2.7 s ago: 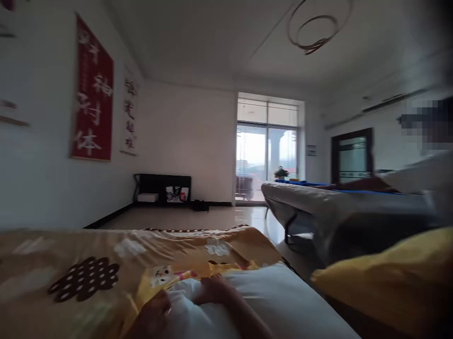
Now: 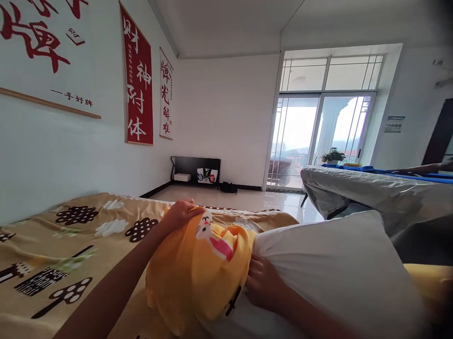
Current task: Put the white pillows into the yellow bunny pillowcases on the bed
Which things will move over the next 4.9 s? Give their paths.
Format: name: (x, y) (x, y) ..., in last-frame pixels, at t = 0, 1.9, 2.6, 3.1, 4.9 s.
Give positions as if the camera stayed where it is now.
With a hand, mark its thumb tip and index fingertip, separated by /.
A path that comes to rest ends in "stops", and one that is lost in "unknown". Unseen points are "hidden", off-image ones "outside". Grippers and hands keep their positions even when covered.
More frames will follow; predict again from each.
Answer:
white pillow: (326, 273) (321, 265) (332, 273) (342, 281) (321, 272)
right hand: (244, 275)/(236, 281) (253, 282)/(239, 254) (224, 225)/(231, 234) (255, 219)/(256, 230) (271, 228)/(263, 228)

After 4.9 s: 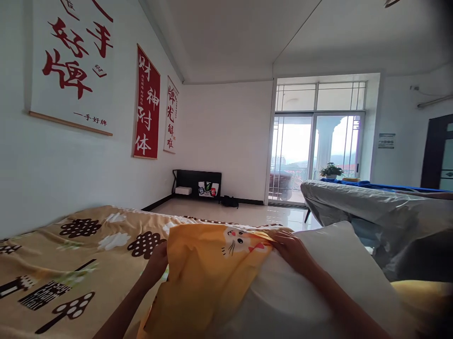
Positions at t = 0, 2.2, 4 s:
white pillow: (319, 282) (317, 285) (321, 294)
yellow bunny pillowcase: (205, 273) (202, 284) (205, 258)
left hand: (178, 253)/(175, 257) (189, 259)/(187, 262) (176, 283)/(174, 267)
right hand: (270, 240)/(263, 240) (207, 309)/(212, 317) (237, 217)/(235, 221)

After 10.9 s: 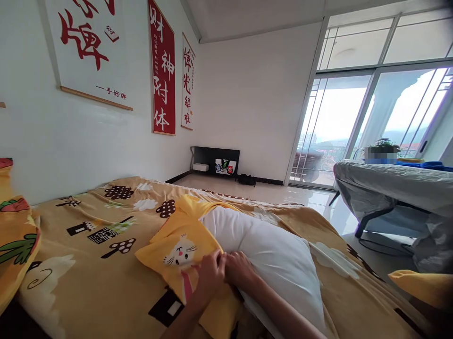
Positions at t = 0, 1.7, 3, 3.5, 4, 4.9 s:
white pillow: (269, 262) (268, 255) (269, 255) (266, 255) (270, 256) (294, 259)
yellow bunny pillowcase: (184, 252) (181, 254) (182, 253) (183, 256) (191, 252) (209, 260)
left hand: (225, 252)/(225, 265) (256, 303)/(256, 315) (215, 295)/(216, 283) (168, 250)/(165, 258) (185, 227)/(181, 225) (186, 247)/(184, 247)
right hand: (224, 264)/(224, 265) (220, 267)/(218, 270) (227, 271)/(217, 267) (226, 276)/(222, 278) (229, 269)/(230, 272) (265, 293)/(265, 280)

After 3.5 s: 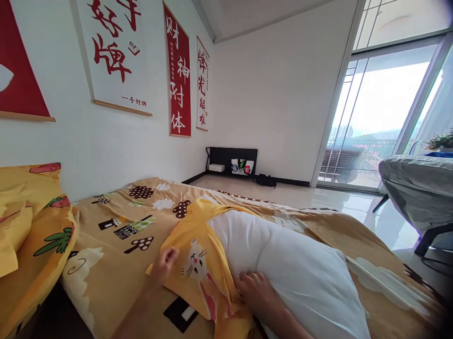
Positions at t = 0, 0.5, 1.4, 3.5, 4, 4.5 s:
white pillow: (290, 268) (295, 270) (327, 278) (349, 304) (334, 278) (342, 287)
yellow bunny pillowcase: (197, 259) (205, 255) (223, 266) (227, 258) (220, 230) (216, 234)
left hand: (182, 251)/(180, 258) (199, 229)/(196, 227) (199, 250)/(198, 249) (223, 198)/(222, 201) (206, 234)/(205, 230) (192, 245)/(189, 239)
right hand: (242, 285)/(238, 286) (246, 278)/(247, 282) (289, 314)/(289, 298) (435, 305)/(422, 319) unknown

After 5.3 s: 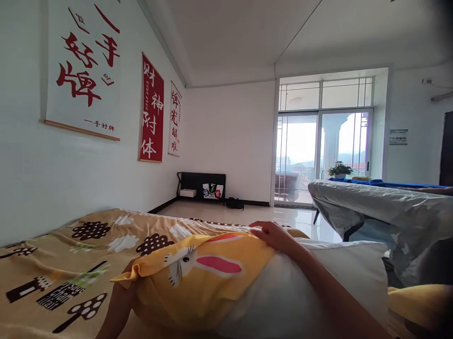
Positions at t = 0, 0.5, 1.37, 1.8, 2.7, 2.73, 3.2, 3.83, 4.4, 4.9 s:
white pillow: (308, 292) (320, 295) (381, 321) (366, 315) (340, 305) (331, 308) (293, 306) (289, 304) (287, 305) (288, 298)
yellow bunny pillowcase: (195, 278) (201, 280) (245, 289) (221, 281) (179, 266) (178, 268) (179, 297) (172, 318) (186, 318) (187, 311)
left hand: (144, 268)/(144, 261) (147, 257)/(147, 260) (156, 257)/(154, 258) unknown
right hand: (252, 232)/(250, 232) (244, 238)/(242, 244) (330, 314)/(329, 319) unknown

